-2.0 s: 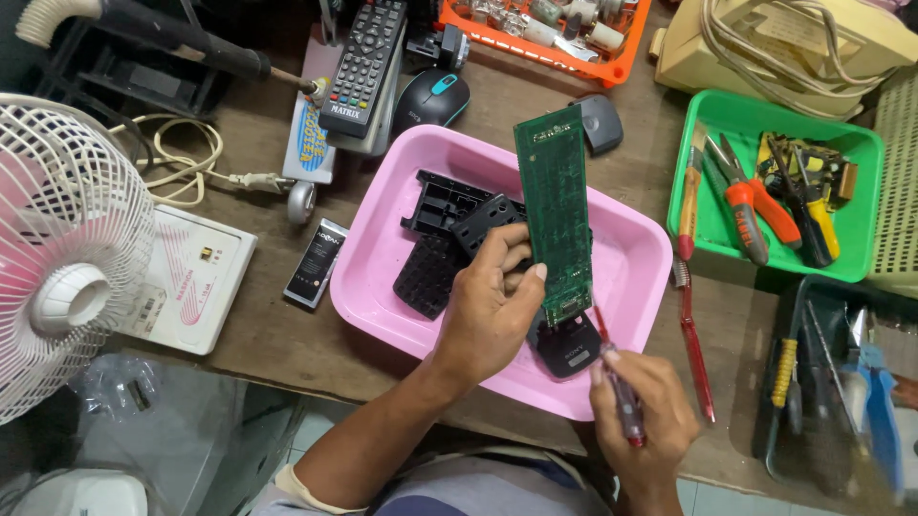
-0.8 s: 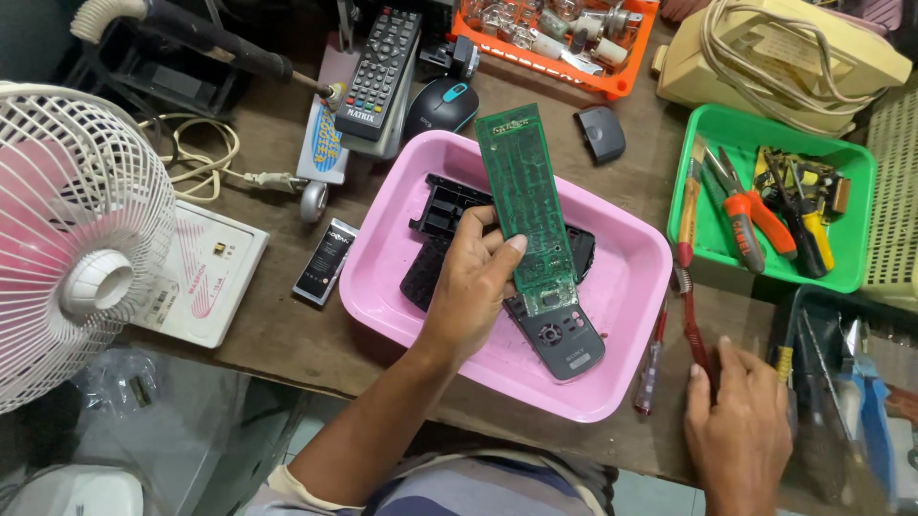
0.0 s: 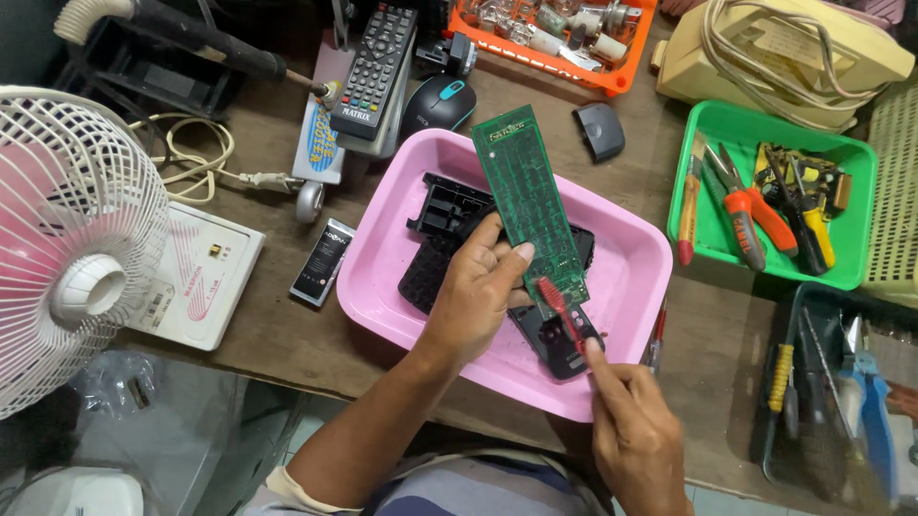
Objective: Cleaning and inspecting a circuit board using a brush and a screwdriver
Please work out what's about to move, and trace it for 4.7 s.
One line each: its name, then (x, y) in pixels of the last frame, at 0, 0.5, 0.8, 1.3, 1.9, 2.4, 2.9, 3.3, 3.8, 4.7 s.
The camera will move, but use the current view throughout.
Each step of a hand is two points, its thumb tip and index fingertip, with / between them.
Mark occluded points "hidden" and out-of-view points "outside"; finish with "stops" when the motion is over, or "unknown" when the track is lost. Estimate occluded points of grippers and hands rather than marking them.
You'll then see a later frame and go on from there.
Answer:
red toothbrush: (581, 341) (585, 343) (605, 337) (585, 348) (587, 349) (625, 345) (595, 349) (587, 341) (591, 342) (594, 339)
right hand: (597, 386)/(591, 345) (595, 387)/(593, 347) (612, 376)/(611, 335) (595, 393)/(593, 351) (599, 391)/(595, 351) (625, 380)/(632, 343) (604, 388)/(599, 351) (598, 376)/(589, 338) (612, 375)/(595, 338) (620, 375)/(598, 337)

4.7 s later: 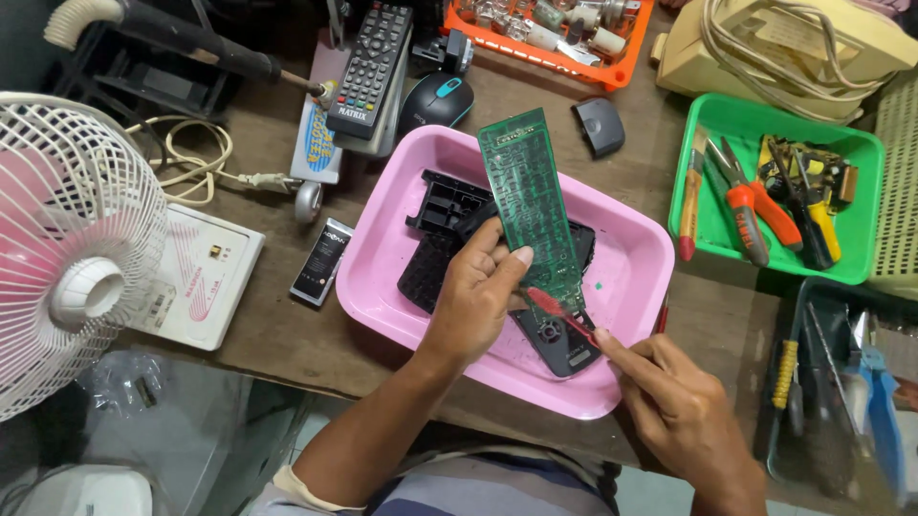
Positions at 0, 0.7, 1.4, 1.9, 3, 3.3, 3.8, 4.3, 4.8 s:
green circuit board: (532, 214) (528, 210) (527, 215) (528, 219) (537, 232) (530, 221) (512, 263) (510, 279) (493, 287)
red toothbrush: (594, 337) (597, 339) (585, 343) (585, 341) (590, 321) (624, 299) (612, 338) (615, 335) (589, 340)
left hand: (529, 250)/(542, 233) (528, 248)/(538, 228) (528, 252)/(536, 236) (531, 255)/(541, 231) (540, 267)/(548, 249) (533, 260)/(535, 234) (542, 277)/(544, 224) (535, 275)/(540, 229) (527, 280)/(531, 234)
right hand: (622, 373)/(599, 335) (614, 370)/(605, 334) (597, 376)/(588, 341) (596, 376)/(588, 341) (598, 361)/(599, 318) (629, 332)/(631, 293) (616, 370)/(618, 328) (618, 367)/(623, 327) (596, 385)/(597, 344)

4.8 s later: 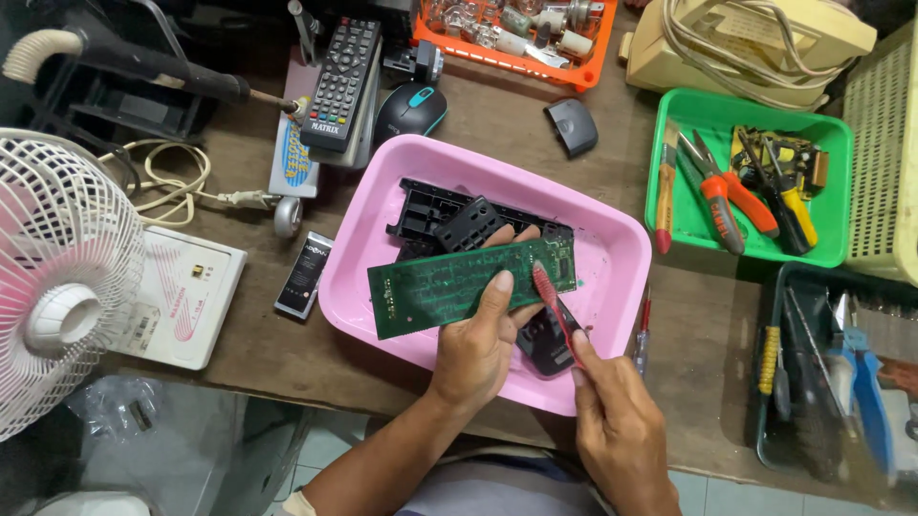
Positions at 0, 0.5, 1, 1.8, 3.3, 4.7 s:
green circuit board: (472, 287) (476, 295) (470, 293) (478, 292) (490, 297) (491, 294)
red toothbrush: (571, 334) (578, 320) (580, 310) (587, 322) (591, 309) (577, 324)
left hand: (504, 278)/(508, 232) (511, 285)/(512, 239) (505, 283)/(504, 237) (513, 278)/(514, 234) (522, 288)/(523, 246) (522, 284)/(524, 241)
right hand: (580, 378)/(579, 338) (581, 355)/(584, 318) (583, 344)/(583, 307) (591, 358)/(592, 322) (592, 344)/(595, 308) (585, 360)/(586, 323)

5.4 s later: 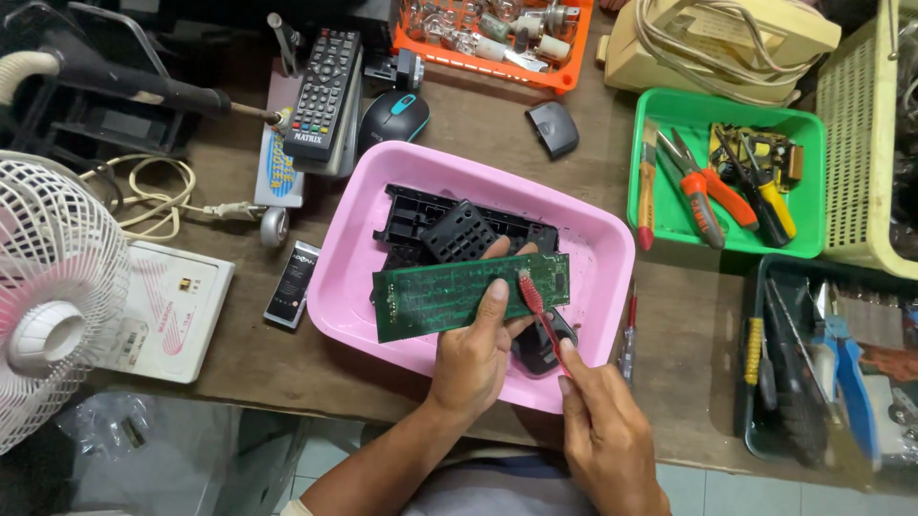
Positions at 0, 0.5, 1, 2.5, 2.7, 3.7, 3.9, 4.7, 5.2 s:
green circuit board: (472, 297) (469, 295) (468, 294) (451, 285) (447, 287) (537, 354) (506, 349) (496, 337) (492, 331)
red toothbrush: (556, 344) (552, 345) (553, 317) (572, 350) (610, 339) (635, 249) (600, 252) (598, 312) (591, 306)
left hand: (499, 287)/(501, 244) (497, 286)/(501, 242) (498, 286)/(498, 239) (477, 275)/(481, 231) (474, 276)/(479, 230) (373, 312)/(524, 328) (491, 327)/(563, 315) (475, 279)/(546, 284) (476, 274)/(541, 280)
right hand: (568, 386)/(564, 347) (562, 383)/(560, 343) (564, 353)/(559, 315) (584, 392)/(579, 349) (609, 375)/(606, 336) (633, 288)/(628, 281) (600, 294)/(592, 276) (618, 337)/(598, 305) (609, 331)/(589, 297)

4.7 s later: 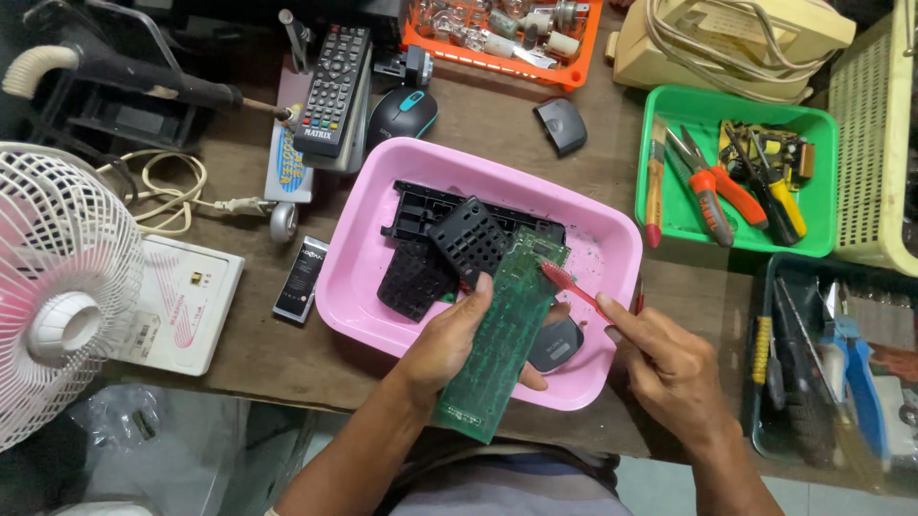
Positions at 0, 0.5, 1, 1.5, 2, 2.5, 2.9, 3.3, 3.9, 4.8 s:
red toothbrush: (604, 310) (597, 304) (588, 328) (615, 307) (586, 328) (577, 327) (585, 312) (590, 303) (572, 306) (633, 285)
left hand: (482, 276)/(552, 282) (482, 271)/(547, 277) (487, 272)/(543, 292) (492, 273)/(550, 279) (494, 269)/(555, 291) (500, 269)/(549, 300) (496, 269)/(551, 284) (504, 270)/(554, 283) (505, 269)/(549, 275) (495, 267)/(545, 260)
right hand: (624, 335)/(604, 303) (615, 329)/(595, 295) (613, 352)/(588, 321) (626, 328)/(614, 295) (611, 353)/(587, 319) (600, 353)/(577, 321) (607, 341)/(584, 307) (607, 329)/(592, 295) (592, 334)/(576, 299) (642, 315)/(640, 276)

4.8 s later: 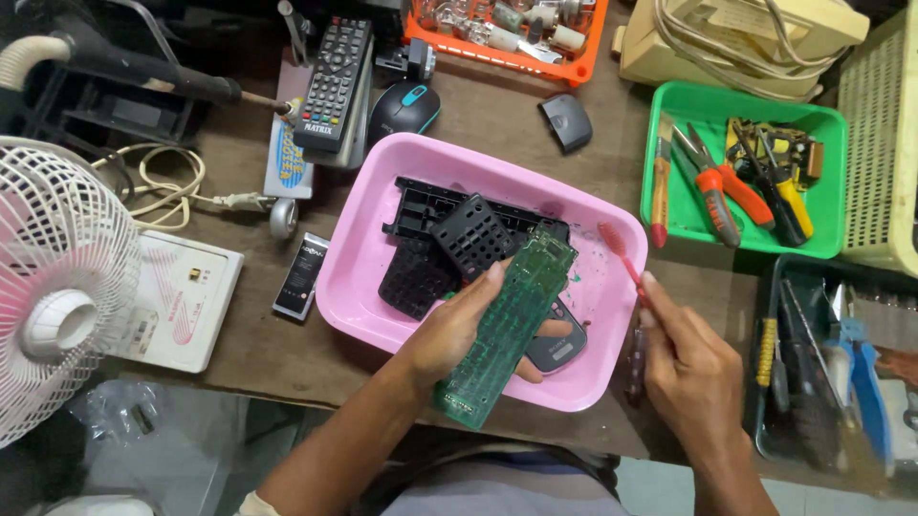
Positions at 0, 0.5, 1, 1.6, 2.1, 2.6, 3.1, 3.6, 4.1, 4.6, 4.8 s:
green circuit board: (506, 328) (513, 329) (514, 334) (515, 334) (516, 341) (516, 334) stops
red toothbrush: (640, 287) (594, 305) (565, 345) (562, 352) (581, 343) (589, 336) (607, 331) (573, 350) (591, 329) (637, 295) (632, 294)
left hand: (500, 268)/(550, 260) (501, 266)/(557, 266) (499, 262)/(567, 277) (493, 264)/(567, 273) (494, 266)/(568, 285) (496, 261)/(572, 271) (496, 261)/(574, 277) (499, 262)/(578, 276) (507, 264)/(576, 274) (523, 279)/(570, 272) (527, 286)/(567, 271)
right hand: (648, 317)/(647, 278) (617, 337)/(597, 300) (593, 368)/(568, 340) (592, 372)/(564, 348) (607, 372)/(581, 339) (607, 364)/(590, 331) (629, 364)/(612, 329) (599, 373)/(576, 349) (606, 358)/(596, 326) (644, 324)/(641, 287) (643, 331)/(639, 295)

